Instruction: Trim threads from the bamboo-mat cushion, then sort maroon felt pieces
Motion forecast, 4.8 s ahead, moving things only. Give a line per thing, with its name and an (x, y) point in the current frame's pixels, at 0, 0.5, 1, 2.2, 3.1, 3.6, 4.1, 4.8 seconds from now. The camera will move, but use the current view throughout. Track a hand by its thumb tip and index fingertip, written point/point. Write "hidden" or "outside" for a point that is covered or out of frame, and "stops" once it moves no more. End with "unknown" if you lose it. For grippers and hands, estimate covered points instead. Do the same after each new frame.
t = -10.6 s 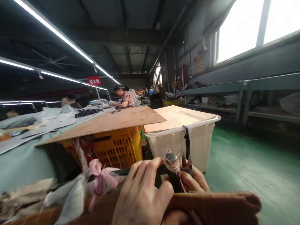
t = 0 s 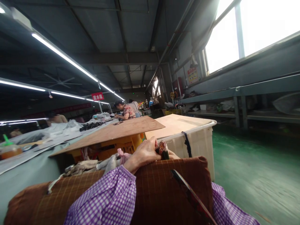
thread snips: hidden hidden hidden (172, 126) (200, 154) (237, 174) (197, 156) (164, 135)
white fabric strap: (191, 195) (191, 195) (191, 195) (191, 195) (191, 195) (191, 195) (215, 185) (173, 152)
brown bamboo-mat cushion: (138, 197) (138, 197) (138, 197) (138, 197) (137, 208) (129, 214) stops
left hand: (160, 157)/(157, 148) (160, 156)/(157, 149) (163, 155)/(169, 152) (168, 141)/(167, 146) (162, 142)/(159, 142) unknown

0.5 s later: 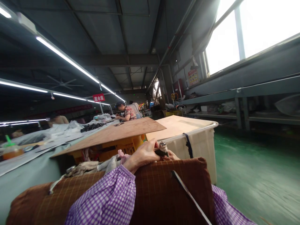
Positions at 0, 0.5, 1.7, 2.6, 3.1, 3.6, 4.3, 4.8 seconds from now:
thread snips: hidden hidden (173, 128) (201, 156) (240, 177) (199, 159) (165, 137) (168, 138)
white fabric strap: (191, 196) (191, 196) (191, 196) (191, 196) (191, 196) (218, 188) (174, 154) (174, 155)
brown bamboo-mat cushion: (138, 197) (138, 197) (138, 197) (139, 211) (133, 216) stops
left hand: (160, 158)/(158, 151) (164, 157)/(170, 154) (169, 143)/(168, 147) (163, 144)/(160, 144) unknown

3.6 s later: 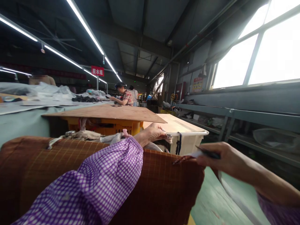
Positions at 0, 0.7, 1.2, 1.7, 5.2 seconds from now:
thread snips: (210, 153) (170, 129) (173, 131) (169, 127) hidden
white fabric strap: (220, 178) (174, 147) (174, 147) (173, 148) (172, 151)
left hand: (167, 136)/(165, 135) (162, 130)/(161, 129) (160, 130)/(162, 128) (161, 129)/(160, 127) (163, 133)/(160, 141)
right hand: (194, 158)/(200, 165) (165, 134)/(165, 134) (167, 135)/(169, 137) (164, 129)/(162, 128) unknown

